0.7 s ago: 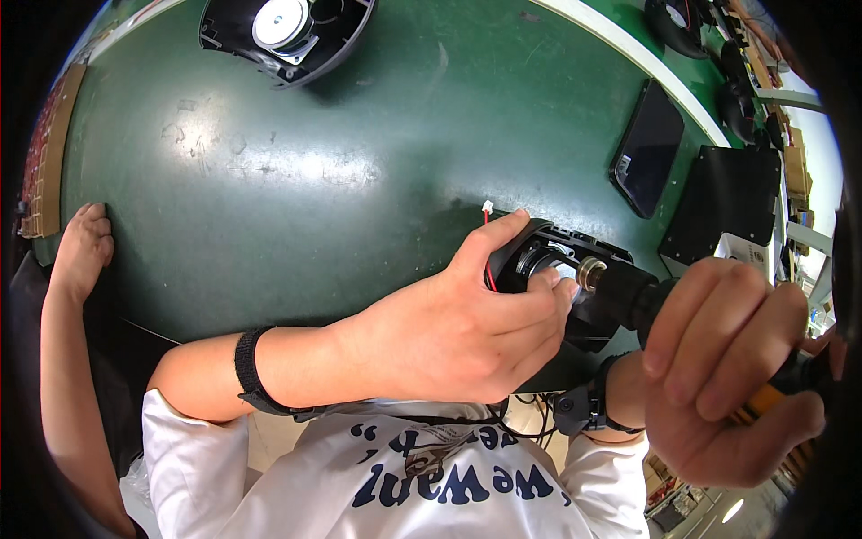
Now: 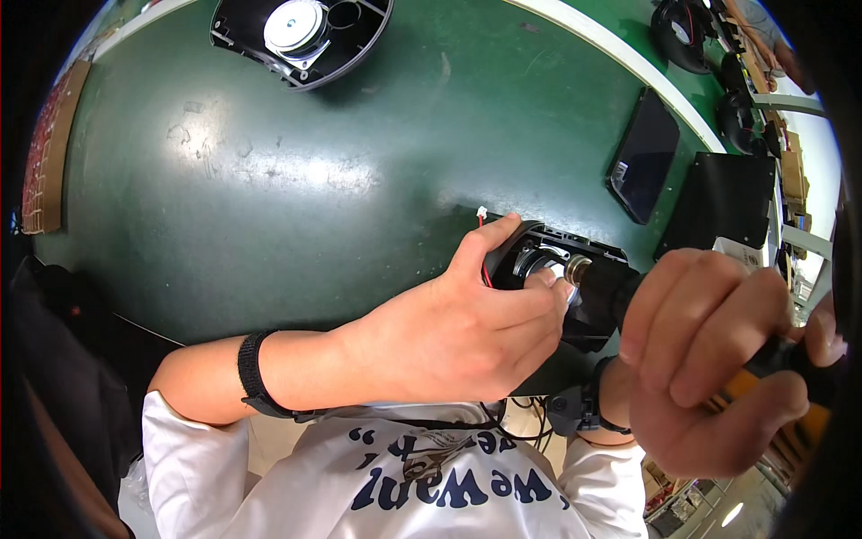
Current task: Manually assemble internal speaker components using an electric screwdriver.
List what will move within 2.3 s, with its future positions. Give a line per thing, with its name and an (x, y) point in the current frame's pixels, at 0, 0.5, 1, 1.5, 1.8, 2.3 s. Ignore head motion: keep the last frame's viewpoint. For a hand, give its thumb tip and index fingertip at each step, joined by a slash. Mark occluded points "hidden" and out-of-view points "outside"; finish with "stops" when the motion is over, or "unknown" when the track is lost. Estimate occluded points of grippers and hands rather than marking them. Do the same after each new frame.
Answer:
yellow and black electric screwdriver: (700, 344) (701, 345) (712, 340) (803, 382) (799, 373) (762, 414)
left hand: (516, 326)/(520, 321) (503, 330)/(496, 334) (507, 330)/(524, 307) (488, 312)/(532, 292) (471, 317)/(533, 294) (487, 314)/(543, 290)
right hand: (792, 425)/(829, 334) (798, 416)/(814, 311) (744, 314)/(770, 250) unknown

